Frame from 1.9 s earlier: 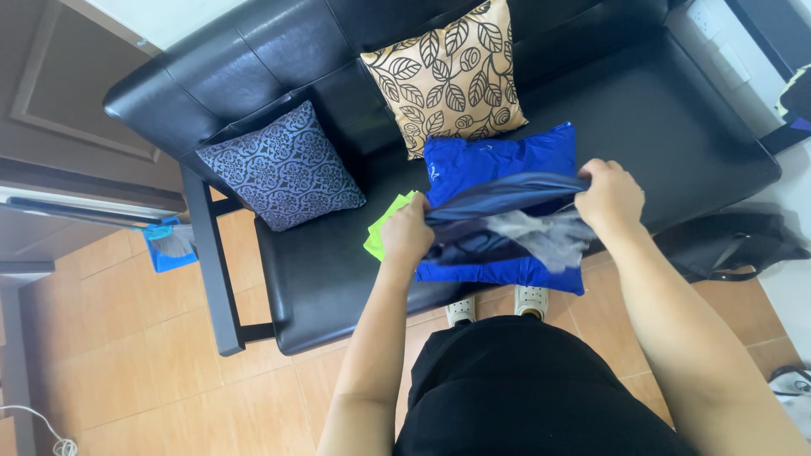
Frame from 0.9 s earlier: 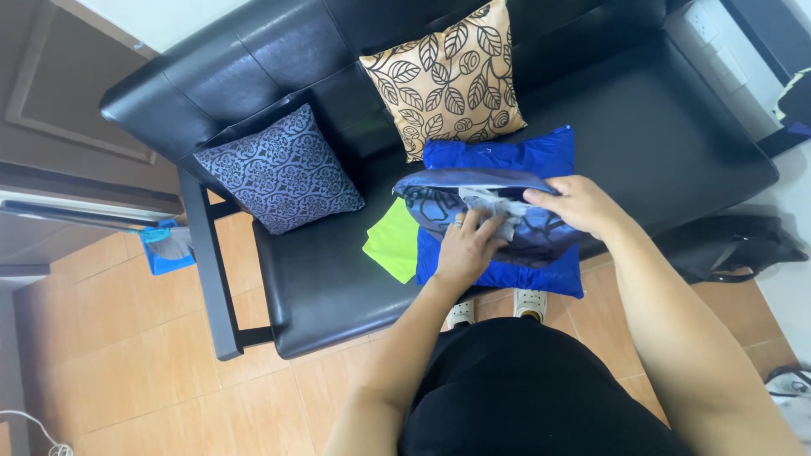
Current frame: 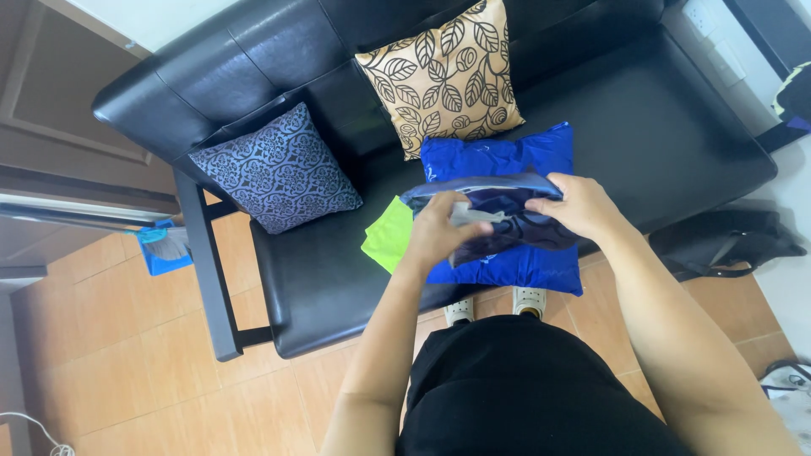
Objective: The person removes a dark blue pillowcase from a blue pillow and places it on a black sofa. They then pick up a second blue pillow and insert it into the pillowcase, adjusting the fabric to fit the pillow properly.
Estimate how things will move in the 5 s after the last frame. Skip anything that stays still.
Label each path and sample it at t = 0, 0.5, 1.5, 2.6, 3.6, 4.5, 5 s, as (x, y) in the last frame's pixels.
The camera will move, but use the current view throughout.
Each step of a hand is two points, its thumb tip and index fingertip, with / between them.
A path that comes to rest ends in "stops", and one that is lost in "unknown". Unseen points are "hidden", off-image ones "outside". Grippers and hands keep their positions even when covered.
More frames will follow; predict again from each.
dark blue pillowcase: (497, 215) (491, 218) (492, 228) (479, 217) (494, 224) (491, 228) (462, 211)
torn white fabric scrap: (471, 215) (408, 214) (490, 175) (587, 167) (510, 208) (610, 168) (579, 177)
left hand: (485, 224)/(465, 203) (385, 214)/(383, 209) (462, 217)/(457, 205) (385, 208)/(381, 203) (495, 240)/(439, 195) (453, 219)/(451, 213) (448, 226)/(461, 218)
right hand: (530, 202)/(544, 197) (554, 198)/(566, 187) (500, 186)/(497, 180) (608, 173)/(617, 162) (502, 219)/(501, 212) (603, 174)/(604, 164) (567, 179)/(571, 182)

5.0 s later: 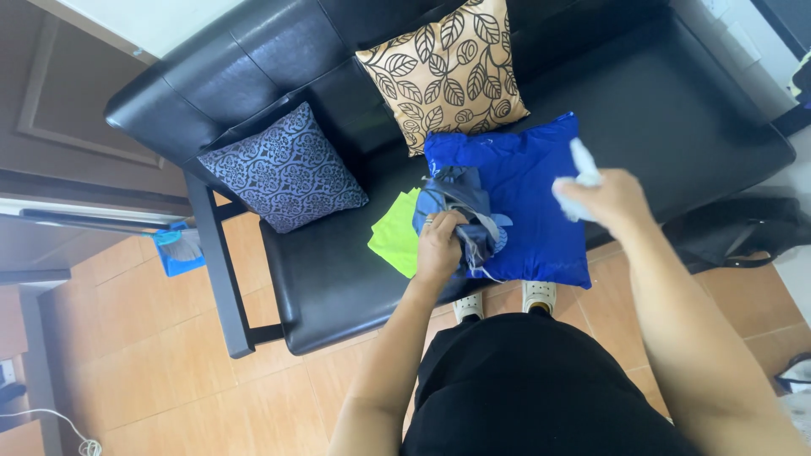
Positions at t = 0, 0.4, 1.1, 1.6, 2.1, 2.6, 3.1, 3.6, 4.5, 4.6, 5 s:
dark blue pillowcase: (464, 215) (493, 215) (526, 240) (521, 234) (524, 244) (527, 238) (524, 237) (522, 227) (532, 213) (531, 215) (536, 230)
torn white fabric scrap: (580, 180) (546, 216) (535, 204) (573, 196) (563, 203) (563, 207) (578, 201) (599, 194) (600, 193) (589, 198) (564, 202)
left hand: (451, 231)/(463, 222) (439, 229)/(447, 209) (494, 230)/(480, 204) (436, 189)/(438, 189) (495, 221)/(494, 210) (450, 192)/(457, 191) (453, 218)/(453, 215) (436, 211)/(439, 205) (383, 196)/(388, 200) (410, 191)/(412, 200) (518, 221)/(507, 199)
right hand: (568, 182)/(572, 185) (548, 229)/(543, 207) (516, 204)/(507, 200) (551, 203)/(550, 192) (540, 205)/(535, 199) (552, 225)/(556, 211) (552, 207)/(554, 196) (576, 188)/(576, 183) (579, 196)/(585, 184) (567, 205)/(567, 195) (546, 211)/(541, 203)

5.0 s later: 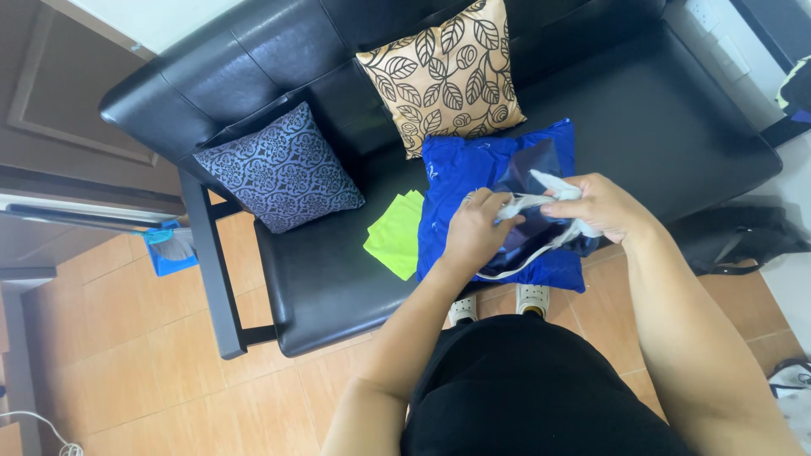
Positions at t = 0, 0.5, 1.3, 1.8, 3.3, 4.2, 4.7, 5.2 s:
dark blue pillowcase: (537, 228) (523, 229) (524, 186) (550, 171) (496, 228) (497, 249) (503, 227) (498, 228)
torn white fabric scrap: (565, 200) (556, 208) (593, 174) (640, 162) (522, 196) (532, 198) (538, 196) (544, 196)
left hand: (519, 219)/(509, 197) (517, 215)/(517, 207) (480, 202)/(473, 198) (443, 212)/(446, 216) (491, 216)/(499, 194) (486, 196)/(484, 181) (495, 210)/(494, 191) (484, 202)/(483, 195)
right hand: (547, 209)/(542, 201) (546, 177)/(531, 205) (593, 139)/(578, 141) (658, 122)/(640, 123) (511, 227)/(502, 203) (508, 217)/(512, 209) (516, 210)/(513, 202) (521, 207)/(519, 203)

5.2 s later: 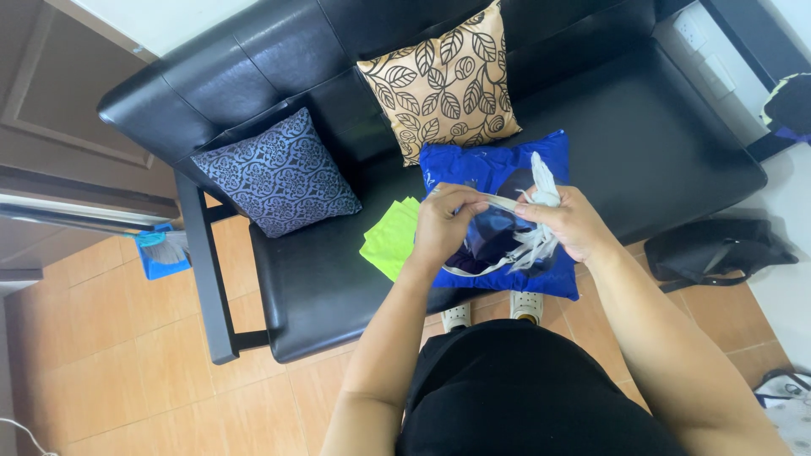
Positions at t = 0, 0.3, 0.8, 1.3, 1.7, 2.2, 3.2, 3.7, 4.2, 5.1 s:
dark blue pillowcase: (497, 231) (502, 228) (511, 216) (520, 212) (518, 228) (541, 234) (583, 221) (562, 229) (559, 235) (551, 279)
torn white fabric scrap: (542, 200) (573, 197) (604, 185) (597, 189) (583, 201) (629, 190) (710, 191) (626, 203) (626, 214) (688, 279)
left hand: (483, 205)/(482, 198) (424, 183)/(421, 184) (354, 178)/(361, 178) (441, 178)/(442, 176) (504, 193)/(493, 168) (477, 183)/(474, 178) (420, 187)/(428, 180) (550, 200)/(555, 185) (553, 193)/(557, 188) (580, 245)/(576, 243)
right hand: (520, 211)/(517, 206) (548, 200)/(548, 195) (575, 188)/(582, 179) (573, 194)/(573, 180) (563, 215)/(559, 205) (594, 206)/(602, 185) (671, 187)/(684, 180) (595, 211)/(597, 205) (598, 207)/(597, 201) (638, 273)/(648, 266)

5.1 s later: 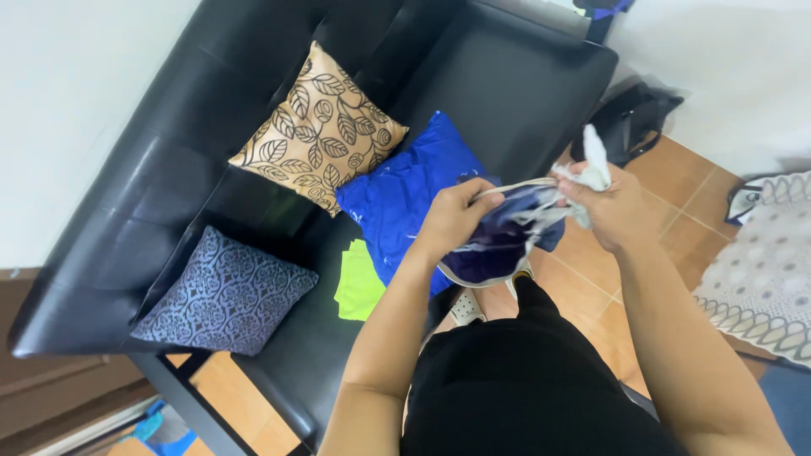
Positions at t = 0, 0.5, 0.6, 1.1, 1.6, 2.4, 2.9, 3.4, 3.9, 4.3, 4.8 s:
dark blue pillowcase: (501, 238) (500, 281) (501, 294) (497, 285) (492, 295) (496, 179) (478, 156) (487, 186) (567, 187) (567, 197) (570, 41)
torn white fabric scrap: (588, 175) (565, 235) (559, 250) (689, 283) (535, 209) (373, 177) (347, 208) (330, 228) stops
left hand: (500, 199)/(498, 198) (529, 230)/(532, 236) (534, 236)/(537, 247) (507, 237)/(514, 232) (516, 260)/(523, 220) (383, 192)/(370, 188) (346, 223)/(336, 216) (453, 175)/(422, 136) (472, 182)/(473, 164) (494, 161)/(493, 148) (446, 18)/outside
right hand: (560, 191)/(564, 180) (539, 259)/(558, 234) (539, 269)/(549, 247) (671, 282)/(685, 283) (542, 248)/(534, 202) (552, 146)/(554, 138) (528, 141)/(521, 138) (520, 129)/(508, 131) (669, 157)/(680, 144) (655, 159)/(656, 143) outside

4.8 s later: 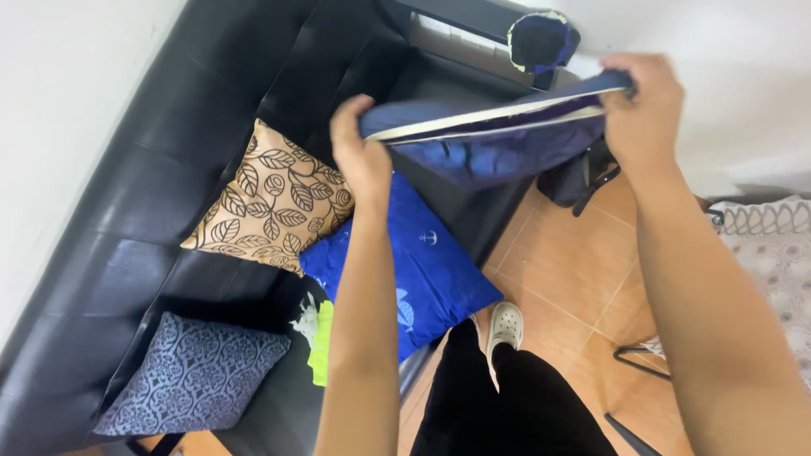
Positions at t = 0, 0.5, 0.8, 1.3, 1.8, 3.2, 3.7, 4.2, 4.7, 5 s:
dark blue pillowcase: (494, 137) (499, 171) (481, 82) (481, 159) (460, 117) (477, 111) (477, 111) (477, 111) (480, 116) (476, 107)
bright blue pillow with nautical print: (403, 260) (403, 260) (403, 260) (403, 260) (403, 260) (454, 222) (503, 223) (510, 228) (552, 193) (520, 182)
left hand: (369, 138)/(367, 100) (402, 145)/(409, 133) (396, 156)/(398, 153) (389, 119)/(388, 109) (402, 192)/(390, 178) (370, 241)/(372, 232) (499, 222)/(474, 215) (482, 213)/(488, 217) (462, 189)/(461, 186) (454, 180)/(454, 179)
right hand: (609, 87)/(609, 64) (578, 133)/(576, 113) (586, 147)/(576, 141) (550, 121)/(546, 102) (526, 138)/(537, 119) (523, 235)/(514, 218) (492, 269)/(533, 234) (509, 234)/(532, 216) (551, 231)/(579, 205) (510, 216)/(530, 194)

